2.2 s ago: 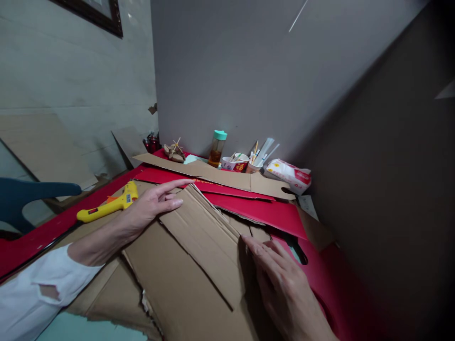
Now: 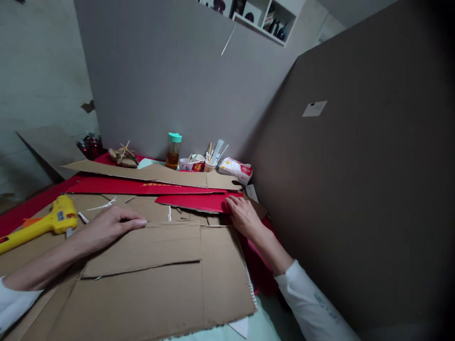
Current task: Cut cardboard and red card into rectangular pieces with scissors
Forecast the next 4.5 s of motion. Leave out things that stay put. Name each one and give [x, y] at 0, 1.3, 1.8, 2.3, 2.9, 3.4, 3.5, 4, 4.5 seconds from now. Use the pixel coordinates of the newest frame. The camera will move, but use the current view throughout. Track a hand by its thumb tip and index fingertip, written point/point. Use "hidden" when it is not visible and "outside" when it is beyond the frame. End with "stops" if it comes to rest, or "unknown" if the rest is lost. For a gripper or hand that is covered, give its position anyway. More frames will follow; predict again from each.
small brown cardboard rectangle: [146, 249] [151, 241] [138, 263] [161, 274] [196, 214] [174, 232] [172, 236] [158, 233] [163, 230]
long stained cardboard piece with red back: [199, 202] [204, 192] [194, 209] [153, 243] [179, 194] [149, 204] [147, 207] [134, 192] [142, 198]
left hand: [151, 220]/[143, 231] [148, 212]/[145, 218] [130, 208]/[127, 218] [161, 230]/[163, 236] [125, 195]/[124, 211] [162, 236]/[174, 228] [163, 241]/[177, 234] [163, 241]/[174, 237] [157, 232]/[157, 229]
right hand: [224, 213]/[224, 203] [238, 203]/[236, 196] [237, 204]/[236, 200] [200, 246]/[194, 225] [224, 214]/[225, 195] [206, 228]/[206, 215] [204, 231]/[203, 217] [195, 243]/[188, 219] [221, 213]/[217, 203]

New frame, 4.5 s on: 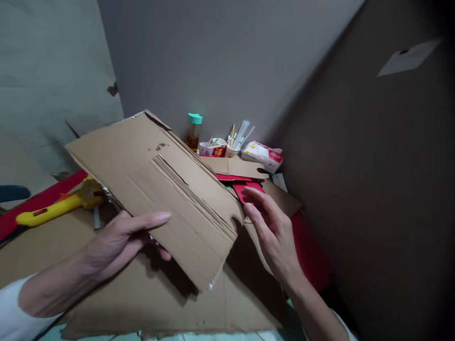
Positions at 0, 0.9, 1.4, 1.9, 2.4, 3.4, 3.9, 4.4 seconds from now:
small brown cardboard rectangle: [181, 218] [189, 219] [188, 217] [174, 211] [167, 226] [182, 226] [167, 207] [151, 188]
long stained cardboard piece with red back: [156, 180] [175, 187] [177, 185] [167, 170] [148, 171] [160, 183] [151, 174] [141, 163]
left hand: [175, 220]/[175, 216] [171, 225]/[175, 209] [174, 228]/[180, 212] [172, 228]/[172, 226] [169, 226]/[172, 238] [170, 217]/[179, 201] unknown
right hand: [248, 205]/[243, 193] [245, 206]/[237, 201] [247, 205]/[239, 198] [230, 224]/[239, 193] [224, 226]/[231, 197] [219, 224]/[227, 198] [306, 222]/[297, 219] [288, 278]/[268, 260]

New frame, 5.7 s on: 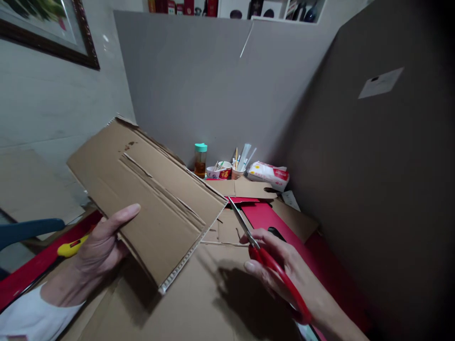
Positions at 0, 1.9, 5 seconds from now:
small brown cardboard rectangle: [149, 218] hidden [149, 294]
long stained cardboard piece with red back: [146, 189] hidden [190, 256]
red-handled scissors: [262, 254] [278, 268] [254, 246]
right hand: [241, 268]/[243, 246] [256, 279]/[259, 267] [236, 276]/[275, 266]

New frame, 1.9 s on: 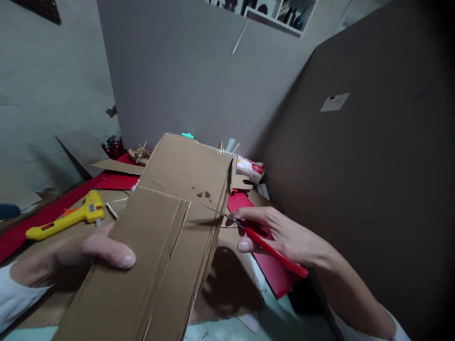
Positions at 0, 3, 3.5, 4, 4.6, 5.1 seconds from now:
small brown cardboard rectangle: hidden [140, 263] [124, 271] [134, 267] [136, 256] [130, 251]
long stained cardboard piece with red back: hidden [178, 232] [168, 239] [173, 248] [175, 242] [169, 234]
red-handled scissors: [249, 232] [234, 220] [230, 229] [239, 251] [238, 249] [233, 240]
right hand: [233, 241]/[235, 236] [218, 241]/[247, 234] [211, 236]/[240, 239] [218, 255]/[244, 268] [217, 261]/[236, 268] [215, 243]/[235, 259]

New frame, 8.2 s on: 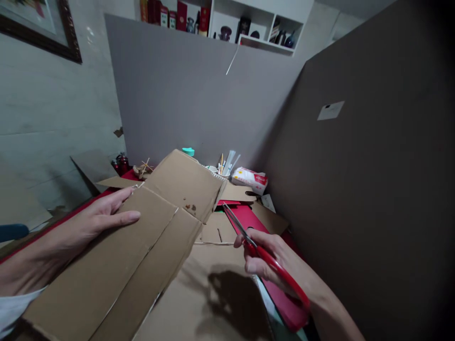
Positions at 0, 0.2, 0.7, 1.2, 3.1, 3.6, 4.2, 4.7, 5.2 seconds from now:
small brown cardboard rectangle: [107, 260] [107, 265] [102, 269] [97, 274] [113, 295] [113, 282] [112, 265] [142, 232] [175, 224]
long stained cardboard piece with red back: [153, 237] [156, 243] [154, 244] [151, 246] [170, 270] [170, 262] [170, 250] [180, 236] [215, 215]
red-handled scissors: [256, 248] [240, 261] [235, 251] [231, 251] hidden [231, 279] [231, 276] [223, 263] [243, 254]
right hand: [234, 264]/[240, 257] [219, 279]/[234, 272] [213, 266]/[245, 271] [210, 270]/[231, 265] unknown

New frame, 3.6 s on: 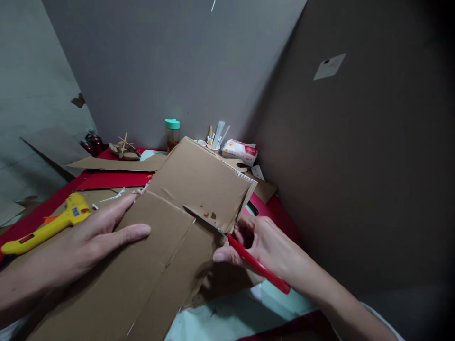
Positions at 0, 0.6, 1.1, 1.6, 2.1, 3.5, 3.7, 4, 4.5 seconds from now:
small brown cardboard rectangle: [113, 261] [108, 245] [135, 211] [169, 200] [152, 242] [193, 264] stops
long stained cardboard piece with red back: [171, 235] [170, 223] [177, 210] [210, 187] [231, 177] [149, 198] [144, 197] [160, 188] [136, 186]
red-handled scissors: [231, 241] [233, 238] [223, 229] [240, 219] [250, 210] [238, 226] [232, 223] [231, 228] [228, 225]
right hand: [210, 260]/[232, 243] [209, 254]/[236, 264] [207, 224]/[218, 254] [231, 208]/[226, 238] [244, 197]/[232, 223] [217, 216]/[221, 248] [215, 214]/[226, 246] [221, 215]/[218, 253] [218, 217]/[212, 252]

